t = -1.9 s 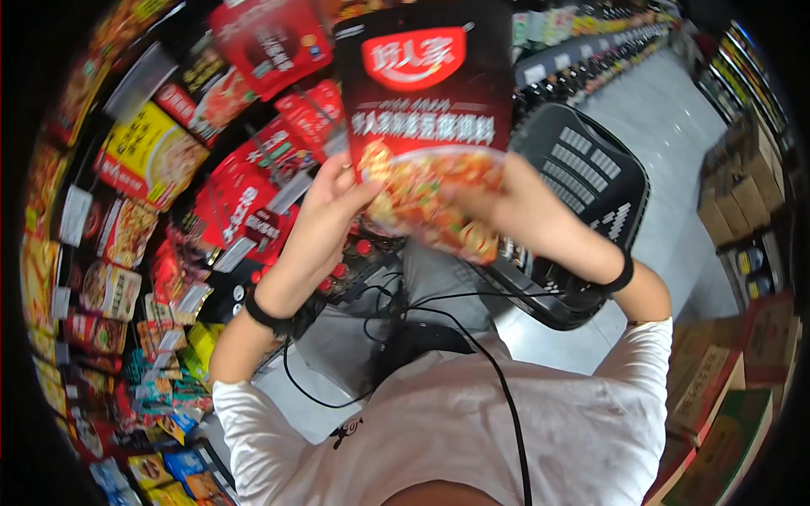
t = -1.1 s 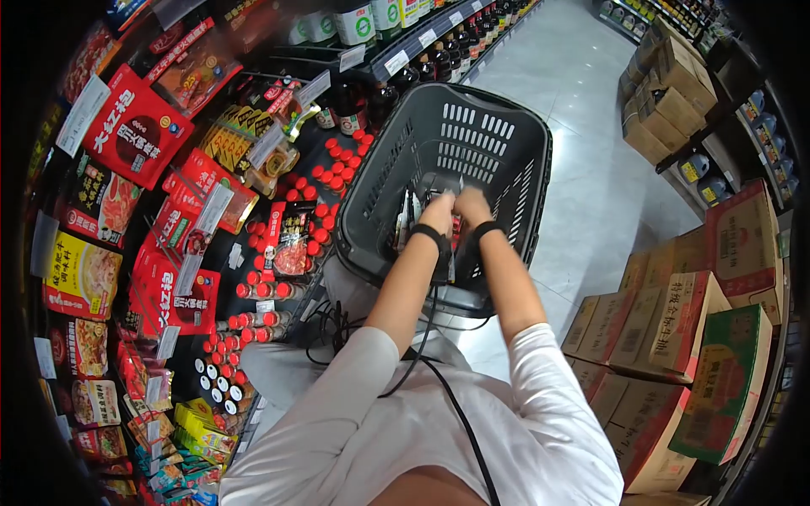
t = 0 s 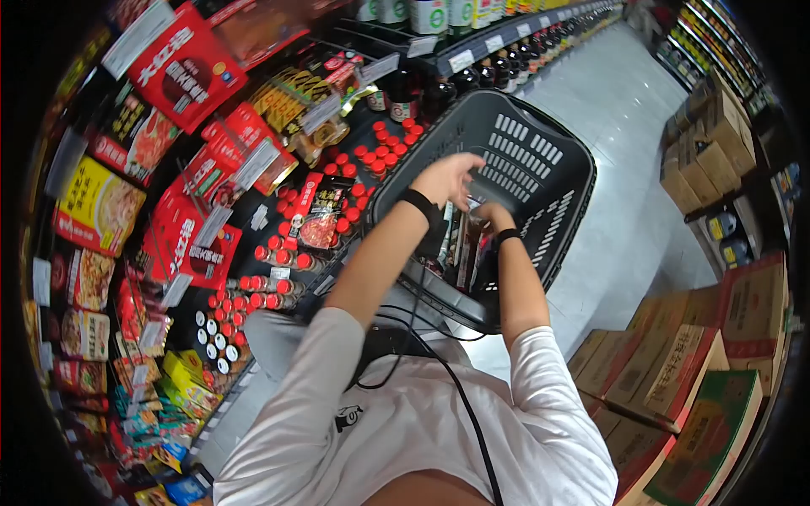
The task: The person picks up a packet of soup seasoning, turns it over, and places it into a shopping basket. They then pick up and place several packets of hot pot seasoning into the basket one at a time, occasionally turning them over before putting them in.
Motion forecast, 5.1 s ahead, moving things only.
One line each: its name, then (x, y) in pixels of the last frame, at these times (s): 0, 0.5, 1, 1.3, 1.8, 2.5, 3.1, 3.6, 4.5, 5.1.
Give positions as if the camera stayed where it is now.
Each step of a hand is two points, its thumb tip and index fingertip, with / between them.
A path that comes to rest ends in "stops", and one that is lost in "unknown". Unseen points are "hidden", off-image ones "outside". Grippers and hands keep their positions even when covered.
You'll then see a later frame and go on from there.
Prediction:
dark red mapo tofu seasoning packet: (84, 277) (84, 277) (84, 277) (84, 277) (84, 277) (80, 276) (76, 302) (75, 311) (80, 365) (94, 377)
left hand: (485, 162)/(476, 179) (234, 279)/(259, 268) (162, 355)/(172, 337) (117, 349)/(124, 333) (91, 337)/(90, 329) (85, 304)/(83, 302) (84, 316)/(83, 311) (83, 325)/(78, 320) (91, 378)/(85, 371) (124, 393)/(114, 383)
right hand: (467, 213)/(472, 217) (365, 150)/(362, 141) (165, 238)/(168, 233) (130, 252)/(134, 247) (94, 283)/(95, 276) (98, 266)/(96, 243) (85, 297)/(83, 287) (84, 306)/(81, 292) (89, 361)/(82, 347) (120, 373)/(112, 359)

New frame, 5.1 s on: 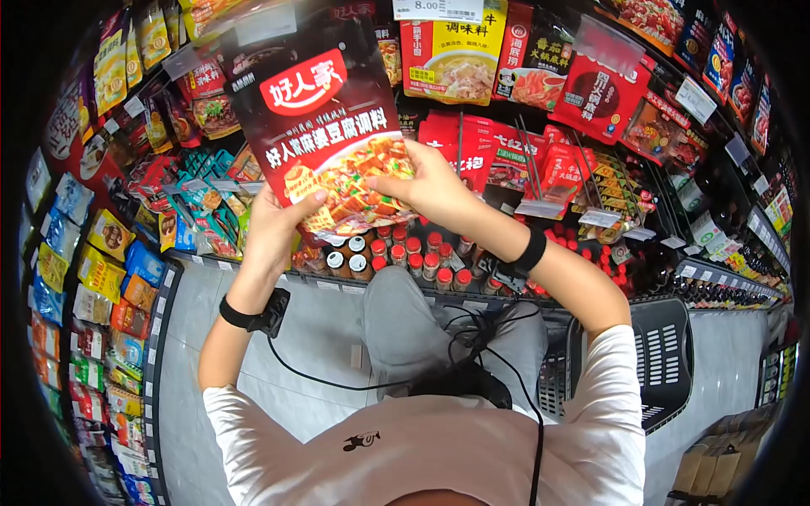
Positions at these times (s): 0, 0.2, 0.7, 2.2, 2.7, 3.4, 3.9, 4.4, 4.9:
dark red mapo tofu seasoning packet: (321, 133) (383, 177) (486, 246) (603, 391) (582, 399) hidden hidden hidden hidden
left hand: (323, 192)/(316, 168) (373, 225)/(364, 202) (468, 277)/(465, 256) (631, 384)/(618, 381) (636, 374)/(622, 373) (643, 265)/(648, 271) (506, 211)/(520, 216) (571, 203)/(581, 207) (568, 238)/(576, 243)
right hand: (369, 182)/(365, 157) (415, 226)/(412, 206) (500, 281)/(498, 263) (593, 392)/(590, 395) (594, 393)/(588, 396) (629, 278)/(624, 269) (560, 205)/(551, 201) (608, 242)/(607, 237) (563, 389)/(597, 374)

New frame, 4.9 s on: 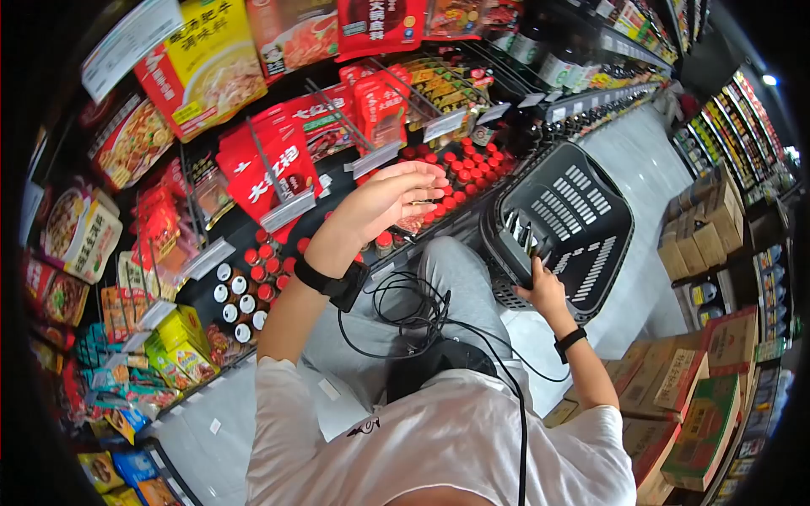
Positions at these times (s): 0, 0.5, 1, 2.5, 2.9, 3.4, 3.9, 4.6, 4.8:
black plastic shopping basket: (559, 233) (577, 217) (588, 204) (614, 159) (630, 160) stops
black and red hot pot base packet with clear window: (453, 15) (453, 15) (453, 15) (453, 15) (453, 15) outside outside (484, 6) (490, 8)
left hand: (423, 173)/(435, 170) (436, 205)/(444, 207) (428, 209)/(433, 213) (572, 102)/(569, 98) (521, 32)/(506, 19) (440, 27)/(406, 8) (449, 20)/(419, 15) (487, 19)/(469, 16) (493, 25)/(472, 20)
right hand: (516, 291)/(537, 257) (555, 283)/(571, 253) (586, 265)/(596, 238) (591, 193)/(588, 181) (610, 110)/(603, 101) (484, 19)/(488, 12) (485, 20)/(490, 18) (503, 25)/(488, 16) (510, 29)/(494, 17)

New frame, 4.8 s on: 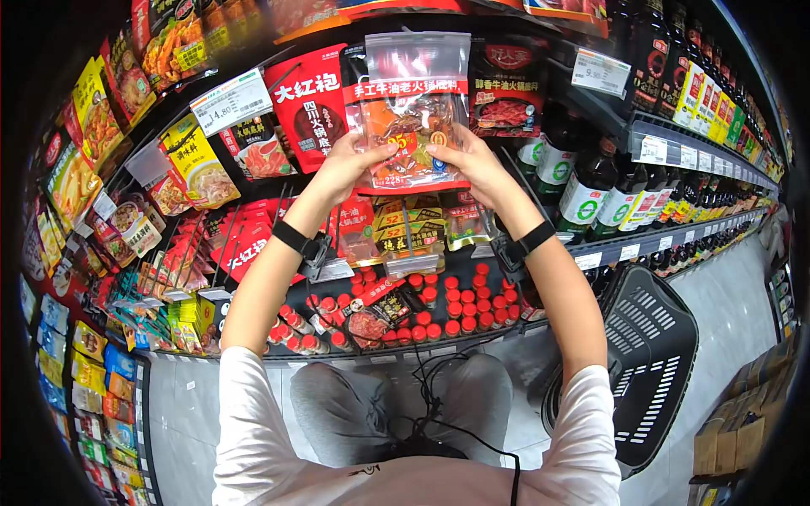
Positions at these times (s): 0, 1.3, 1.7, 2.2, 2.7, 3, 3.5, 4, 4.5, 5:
black and red hot pot base packet with clear window: (410, 116) (530, 229) (675, 312) (676, 368) (646, 384) (634, 376) (590, 418) (581, 415) (574, 415) (563, 410)
left hand: (393, 148)/(386, 139) (514, 297)/(517, 262) (655, 361)/(660, 343) (664, 385)/(656, 382) (654, 401)/(646, 395) (655, 387)/(648, 392) (633, 403)/(626, 410) (627, 406)/(619, 416) (612, 415)/(595, 412) (651, 362)/(643, 366)
right hand: (431, 147)/(432, 127) (558, 312)/(566, 263) (687, 374)/(686, 359) (683, 392)/(683, 392) (653, 394)/(656, 395) (642, 387)/(645, 391) (617, 415)/(618, 413) (610, 420)/(612, 421) (595, 421)/(598, 429) (646, 387)/(646, 387)

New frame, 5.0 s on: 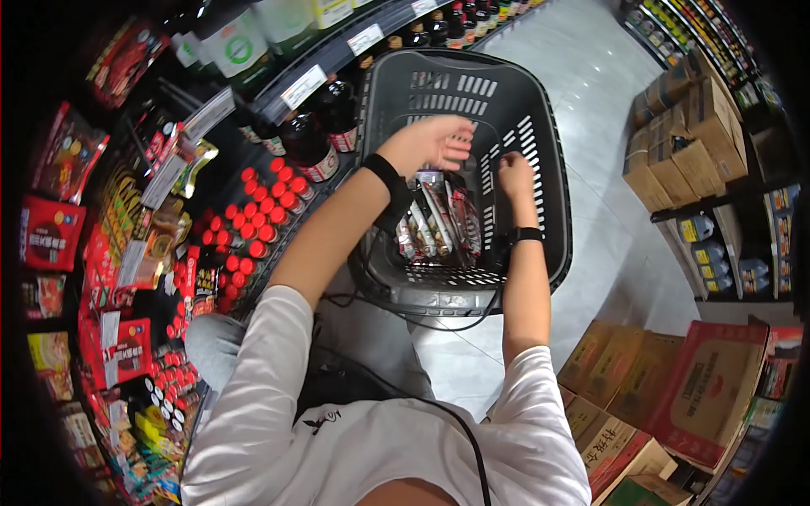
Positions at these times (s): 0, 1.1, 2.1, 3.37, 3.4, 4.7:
black plastic shopping basket: (462, 183) (419, 207) (357, 237) (369, 233) stops
small red beef tallow hot pot packet: (110, 266) (110, 266) (110, 266) (115, 268) (115, 267) (120, 364)
left hand: (472, 129)/(470, 139) (330, 226)/(315, 207) (268, 198)/(256, 192) (140, 276)/(130, 276) (139, 276)/(131, 276) (143, 352)/(138, 334)
right hand: (503, 159)/(505, 157) (539, 204)/(553, 195) (459, 246)/(484, 250) (143, 263)/(142, 256) (143, 262)/(141, 255) (144, 337)/(141, 324)

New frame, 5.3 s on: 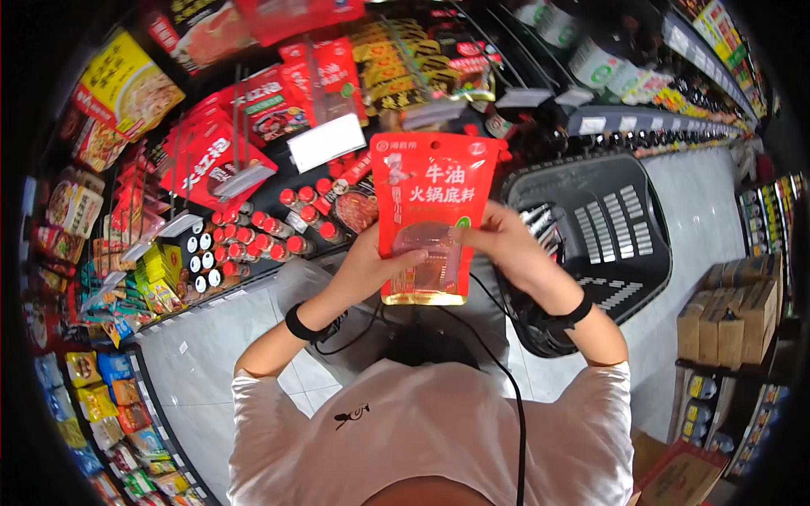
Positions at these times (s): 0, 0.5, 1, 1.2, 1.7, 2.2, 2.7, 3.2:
small red beef tallow hot pot packet: (430, 218) (664, 220) (583, 269) (575, 279) (537, 298) (553, 292) (579, 281) (579, 281)
left hand: (421, 257)/(420, 226) (621, 234)/(620, 218) (569, 256)/(572, 255) (569, 276)/(557, 269) (542, 297)/(540, 284) (580, 281)/(570, 282) (628, 235)/(621, 235) (433, 214)/(441, 214)
right hand: (456, 236)/(447, 217) (669, 224)/(668, 208) (587, 256)/(585, 250) (569, 260)/(567, 249) (529, 289)/(523, 281) (512, 292)/(507, 282) (539, 248)/(534, 236) (502, 269)/(526, 217)

